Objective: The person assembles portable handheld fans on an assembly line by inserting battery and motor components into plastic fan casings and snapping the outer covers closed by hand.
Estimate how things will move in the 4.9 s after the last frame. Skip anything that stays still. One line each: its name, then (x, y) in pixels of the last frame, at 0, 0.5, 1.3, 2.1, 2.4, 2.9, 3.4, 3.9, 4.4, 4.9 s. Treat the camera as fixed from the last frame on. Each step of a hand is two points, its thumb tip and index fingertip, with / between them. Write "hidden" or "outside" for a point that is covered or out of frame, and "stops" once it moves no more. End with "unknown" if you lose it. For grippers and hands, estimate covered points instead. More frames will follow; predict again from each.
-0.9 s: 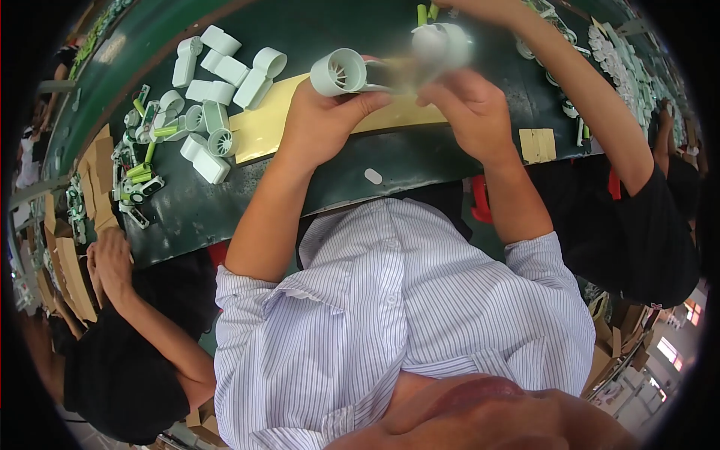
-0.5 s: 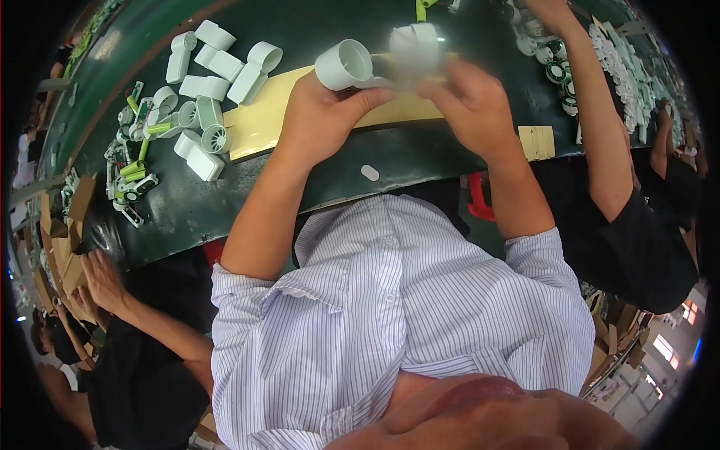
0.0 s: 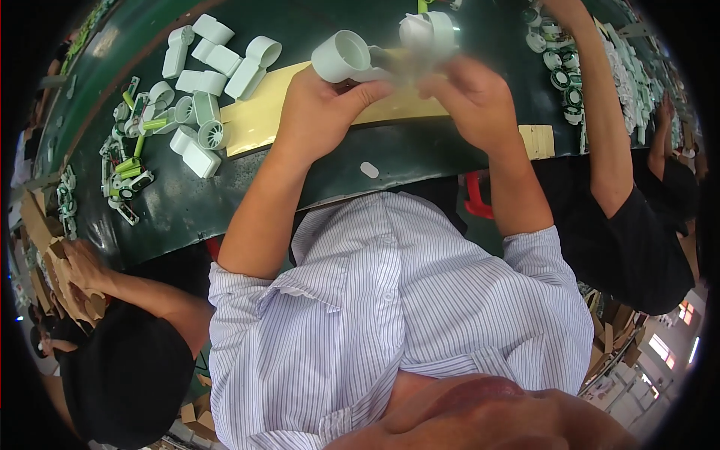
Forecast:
mint plastic fan casing: (351, 61) (353, 59) (353, 61) (383, 67) (392, 67) (391, 77) (384, 95) (483, 61) hidden hidden
fan motor and battery assembly: (425, 44) (414, 47) (387, 48) (362, 92) (367, 87) (364, 95) (372, 86) (477, 105) hidden hidden
left hand: (386, 88)/(378, 72) (388, 90)/(380, 73) (386, 88)/(377, 70) (384, 109)/(373, 40) (385, 101)/(376, 40) (388, 108)/(373, 55) (340, 36)/(372, 76) (284, 28)/(334, 48) (337, 56)/(370, 73) (411, 119)/(403, 102)
right hand: (429, 81)/(425, 69) (430, 83)/(422, 67) (415, 89)/(410, 54) (431, 92)/(416, 51) (429, 98)/(428, 48) (427, 106)/(424, 63) (402, 102)/(391, 103) (454, 132)/(447, 91) outside outside

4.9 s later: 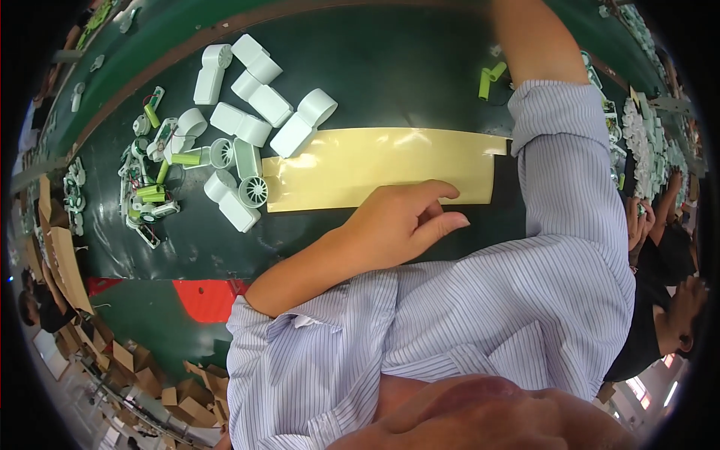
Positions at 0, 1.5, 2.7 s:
mint plastic fan casing: (303, 123) (348, 117) (345, 127)
fan motor and battery assembly: (498, 67) (503, 48) (402, 125)
left hand: (457, 222)/(451, 196) (394, 141)/(368, 125) (403, 128)/(384, 109)
right hand: outside (510, 45)/(503, 33) (419, 164)/(415, 149)

